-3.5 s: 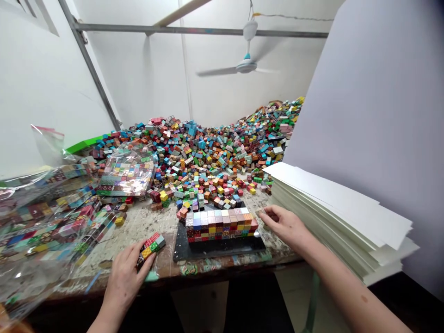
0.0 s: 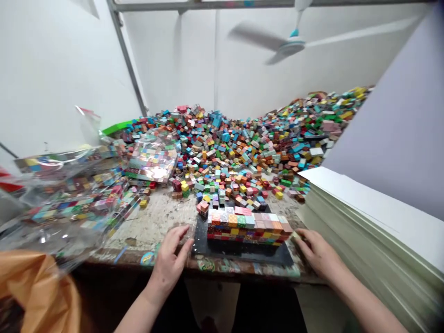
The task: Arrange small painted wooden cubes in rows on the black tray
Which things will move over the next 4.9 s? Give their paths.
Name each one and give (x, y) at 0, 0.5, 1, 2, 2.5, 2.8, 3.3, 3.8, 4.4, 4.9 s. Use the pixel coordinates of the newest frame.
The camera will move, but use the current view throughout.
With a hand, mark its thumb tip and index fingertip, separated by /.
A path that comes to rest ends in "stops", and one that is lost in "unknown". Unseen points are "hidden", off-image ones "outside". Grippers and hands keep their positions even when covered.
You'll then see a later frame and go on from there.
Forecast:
block of multicolored cubes: (234, 218) (228, 219) (216, 219) (230, 218) (228, 217) (228, 217) (228, 217) (228, 217) (228, 217) hidden
pale green cube: (297, 237) (240, 201) (213, 207) hidden hidden hidden hidden hidden hidden hidden
brown cube: hidden hidden hidden hidden hidden hidden (242, 185) (227, 191) (220, 203) (220, 217)
left hand: (189, 241)/(189, 228) (220, 230)/(213, 205) (219, 228)/(209, 207) (215, 227)/(209, 203) (206, 234)/(200, 209) (183, 245)/(182, 228) (186, 249)/(188, 232) (212, 233)/(213, 209) (218, 229)/(219, 210) (219, 229)/(218, 209)
right hand: (296, 236)/(294, 233) (245, 202)/(240, 195) (216, 208)/(210, 207) (251, 228)/(249, 204) (254, 196)/(252, 199) (235, 198)/(243, 204) (242, 188)/(240, 190) (230, 192)/(227, 196) (227, 206)/(224, 205) (226, 208)/(228, 212)

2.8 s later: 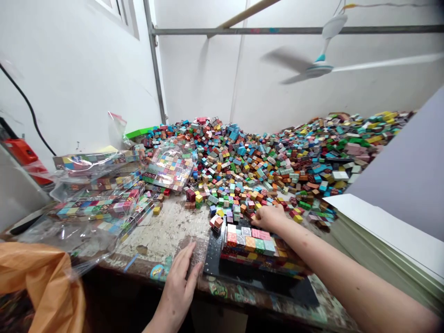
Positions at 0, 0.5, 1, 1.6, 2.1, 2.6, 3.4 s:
brown cube: hidden (261, 204) (249, 211) (240, 223) (240, 239) (242, 241) hidden
left hand: (197, 263)/(196, 243) (200, 268)/(204, 249) (232, 257)/(235, 230) (239, 253)/(240, 230) (239, 253)/(238, 229) (240, 254)/(240, 229) (241, 250)/(241, 229)
right hand: (253, 217)/(262, 225) (261, 208)/(258, 209) (254, 213)/(248, 217) (248, 227)/(245, 226) (247, 230)/(249, 234) (233, 229)/(237, 222) (260, 251)/(253, 228)

